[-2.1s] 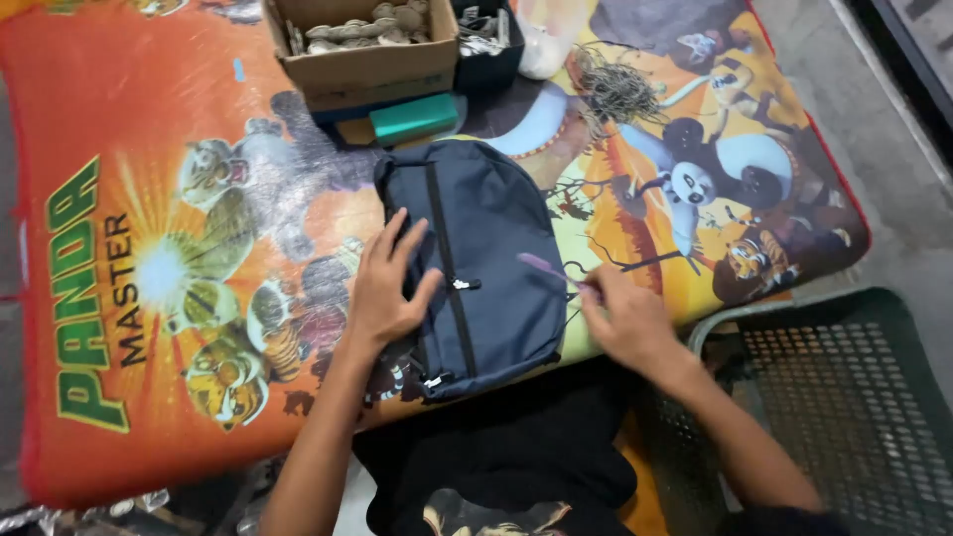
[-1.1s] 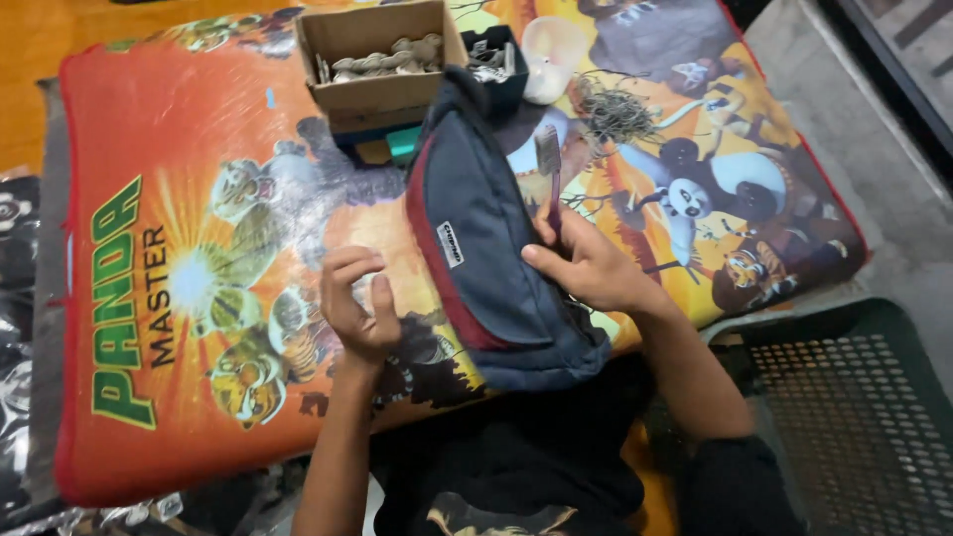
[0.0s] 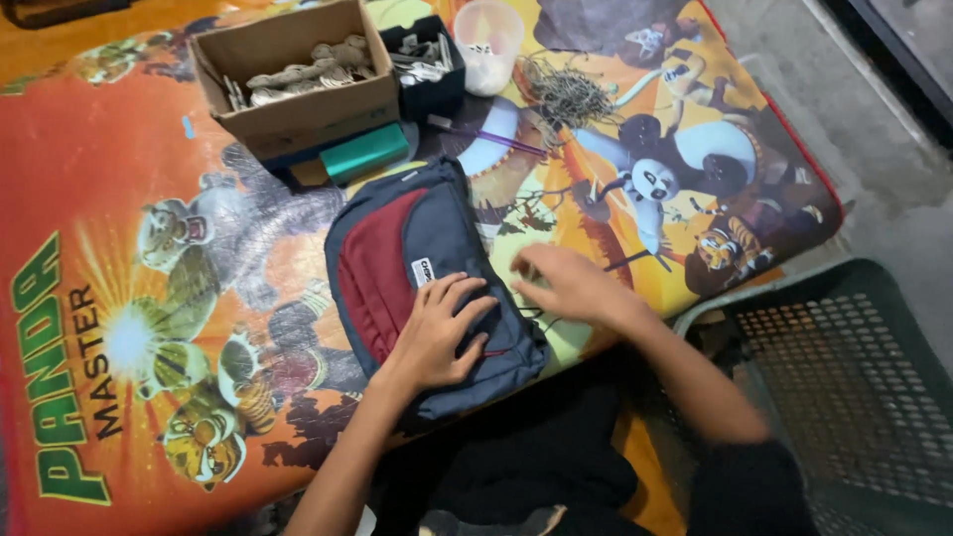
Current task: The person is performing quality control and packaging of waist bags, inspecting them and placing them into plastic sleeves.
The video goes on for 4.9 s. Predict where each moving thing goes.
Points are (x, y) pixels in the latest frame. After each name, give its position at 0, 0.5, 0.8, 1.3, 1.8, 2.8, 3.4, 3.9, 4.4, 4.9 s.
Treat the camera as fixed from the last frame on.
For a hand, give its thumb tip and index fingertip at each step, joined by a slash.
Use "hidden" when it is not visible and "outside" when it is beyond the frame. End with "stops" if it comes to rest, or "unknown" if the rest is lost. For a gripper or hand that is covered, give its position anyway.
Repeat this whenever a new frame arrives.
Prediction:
left hand: (483, 337)/(494, 303) (516, 347)/(514, 342) (517, 345)/(510, 345) (517, 347)/(517, 337) (516, 347)/(511, 343) (514, 346)/(510, 343) (517, 349)/(506, 338) (516, 352)/(525, 326) stops
right hand: (513, 287)/(517, 273) (541, 348)/(540, 345) (542, 350)/(532, 339) (539, 348)/(546, 343) (542, 349)/(544, 337) (530, 348)/(532, 349) (521, 337)/(522, 330) (538, 343)/(535, 337) (538, 357)/(550, 346) (534, 339)/(545, 339)

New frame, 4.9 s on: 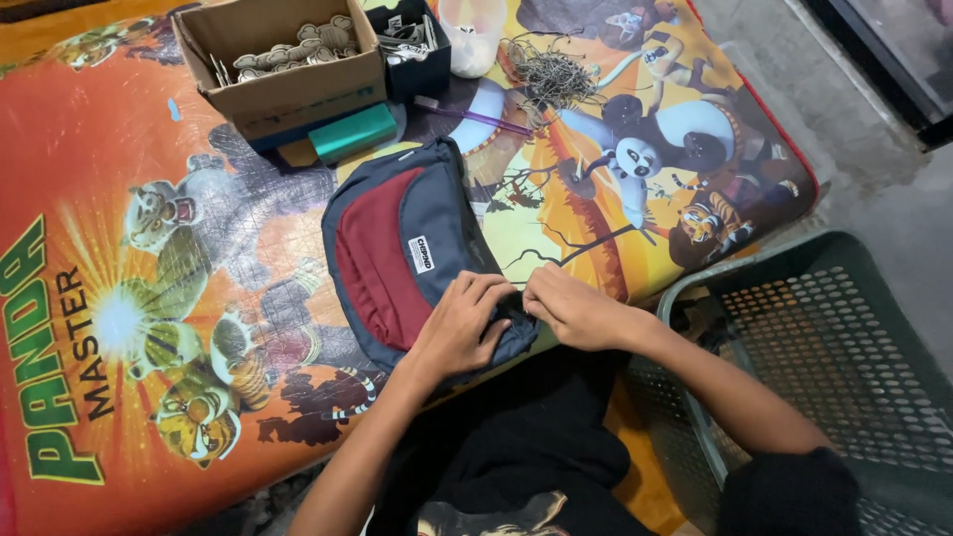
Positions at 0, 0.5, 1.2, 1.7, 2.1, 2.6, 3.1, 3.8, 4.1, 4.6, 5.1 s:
left hand: (507, 322)/(515, 290) (505, 322)/(513, 291) (507, 322)/(514, 296) (540, 340)/(539, 322) (537, 346)/(542, 339) (532, 342)/(542, 328) (534, 339)/(540, 335) (531, 342)/(533, 337) (539, 344)/(537, 335) (452, 213)/(457, 204) (459, 211)/(463, 202)
right hand: (525, 309)/(535, 309) (518, 314)/(524, 313) (528, 287)/(536, 285) (537, 308)/(537, 295) (531, 287)/(530, 276) (547, 319)/(552, 317) (534, 311)/(542, 309) (530, 304)/(539, 300) (535, 307)/(542, 300) (520, 218)/(525, 213) (530, 108)/(529, 99)

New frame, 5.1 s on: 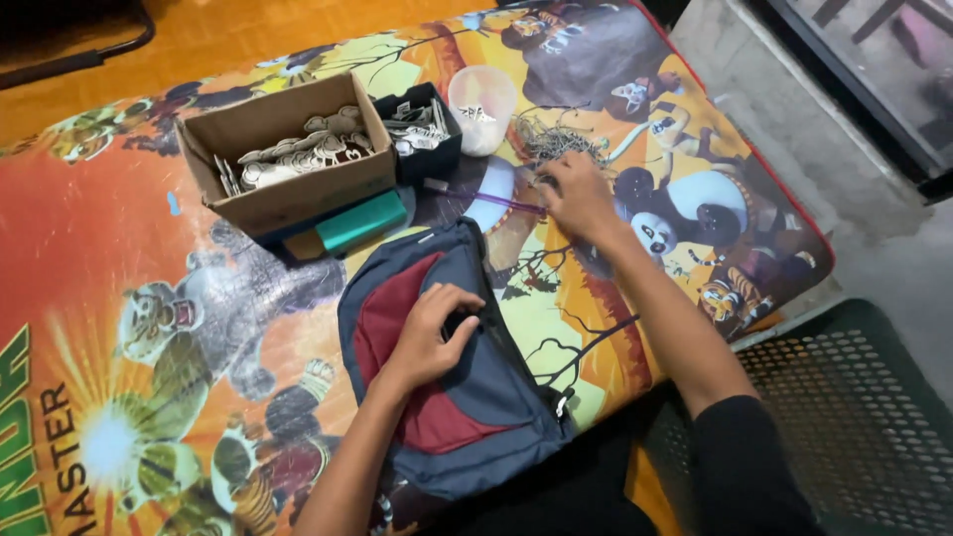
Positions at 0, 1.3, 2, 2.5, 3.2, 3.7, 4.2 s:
bear-shaped hang tag: hidden hidden (493, 330) (511, 411) (520, 435) (512, 418) (510, 419)
thin tag string: hidden hidden (531, 331) (537, 401) hidden hidden hidden
left hand: (477, 315)/(482, 306) (444, 295)/(452, 290) (496, 345)/(494, 320) (541, 430)/(501, 426) (552, 475)/(513, 429) (544, 457)/(513, 404) (542, 457)/(510, 405)
right hand: (541, 188)/(539, 178) (321, 130)/(320, 132) (522, 345)/(521, 335) (547, 397)/(530, 397) (538, 419)/(534, 420) (528, 404)/(521, 406) (531, 406)/(530, 407)

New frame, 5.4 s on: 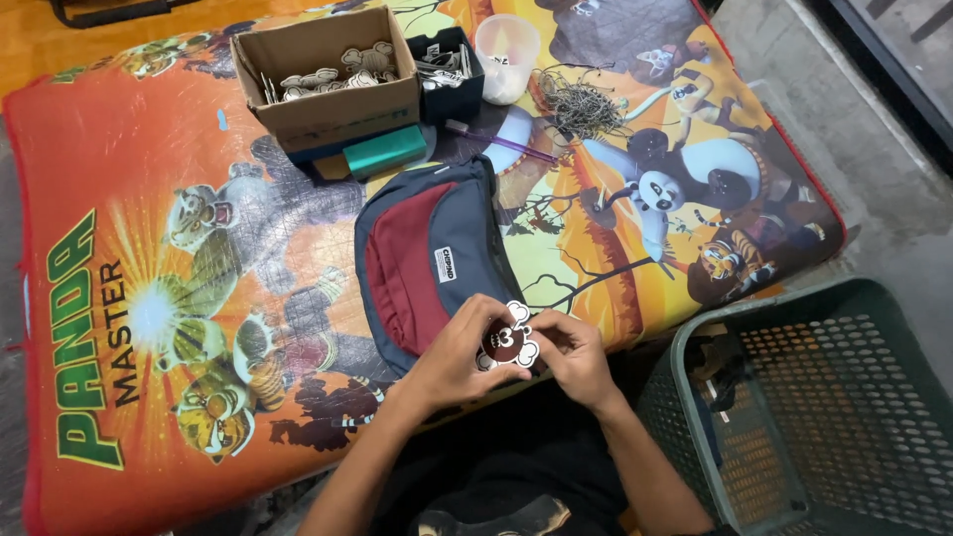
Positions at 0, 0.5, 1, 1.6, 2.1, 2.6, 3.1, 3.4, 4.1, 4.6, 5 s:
left hand: (532, 377)/(513, 324) (529, 377)/(511, 324) (531, 378)/(514, 326) (530, 379)/(513, 328) (531, 382)/(516, 330) (521, 382)/(513, 331) (497, 366)/(501, 308) (497, 365)/(500, 312) (537, 337)/(531, 335) stops
right hand: (532, 333)/(525, 333) (529, 337)/(523, 333) (531, 333)/(522, 336) (534, 339)/(521, 330) (534, 338)/(530, 326) (518, 341)/(516, 325) (546, 309)/(547, 311) (544, 314)/(548, 312) (547, 323)/(546, 322) (545, 327)/(544, 331) (549, 335)/(547, 315)

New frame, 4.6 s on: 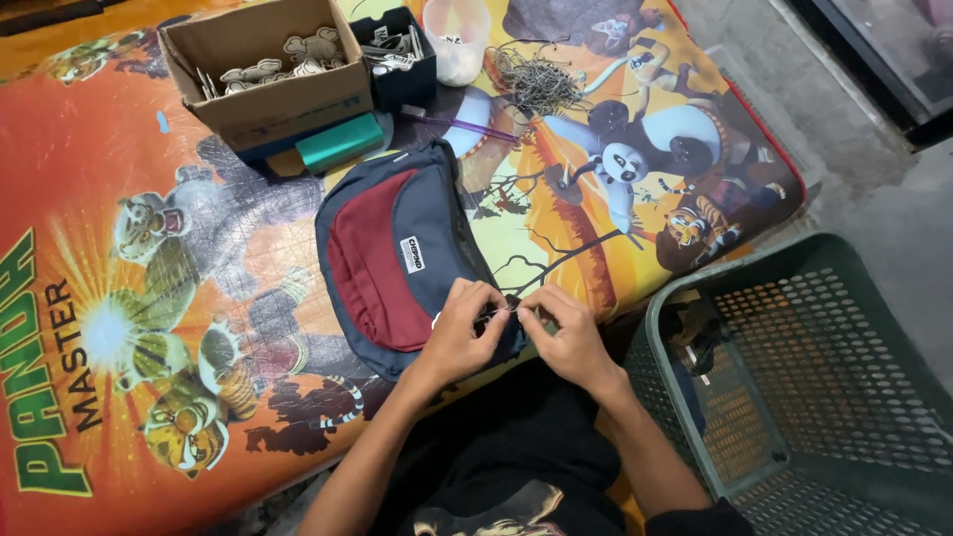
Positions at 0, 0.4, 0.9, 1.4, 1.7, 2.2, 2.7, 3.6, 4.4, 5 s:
right hand: (517, 308)/(517, 312) (522, 315)/(518, 295) (528, 314)/(532, 315) (529, 310)/(529, 313) (529, 308)/(531, 311) (531, 308)/(532, 310) (526, 306)/(528, 308) (520, 306)/(522, 306) (530, 328)/(533, 320) (527, 325)/(531, 327)

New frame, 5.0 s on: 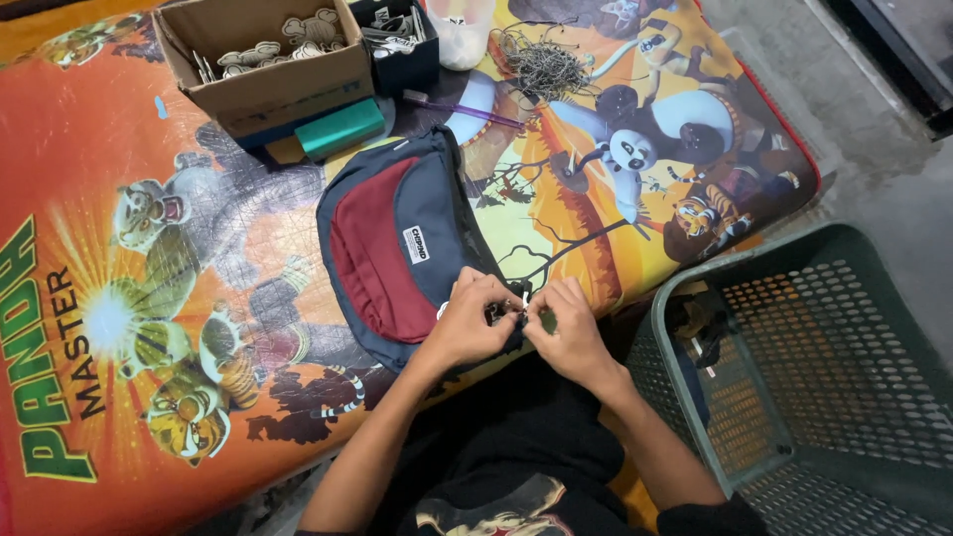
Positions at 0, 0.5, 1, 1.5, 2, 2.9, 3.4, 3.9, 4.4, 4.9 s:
left hand: (519, 320)/(519, 312) (505, 307)/(521, 292) (508, 302)/(511, 301) (514, 305)/(512, 306) (512, 303)/(508, 306) (511, 313)/(504, 311) (503, 299)/(513, 297) (507, 300)/(506, 302) stops
right hand: (530, 317)/(535, 319) (532, 309)/(535, 316) (522, 304)/(522, 289) (523, 298)/(520, 297) (512, 307)/(512, 295) (514, 300)/(514, 302) (515, 296)/(518, 301) (516, 308)/(521, 308) (516, 300)/(524, 305) (512, 299)/(519, 312)

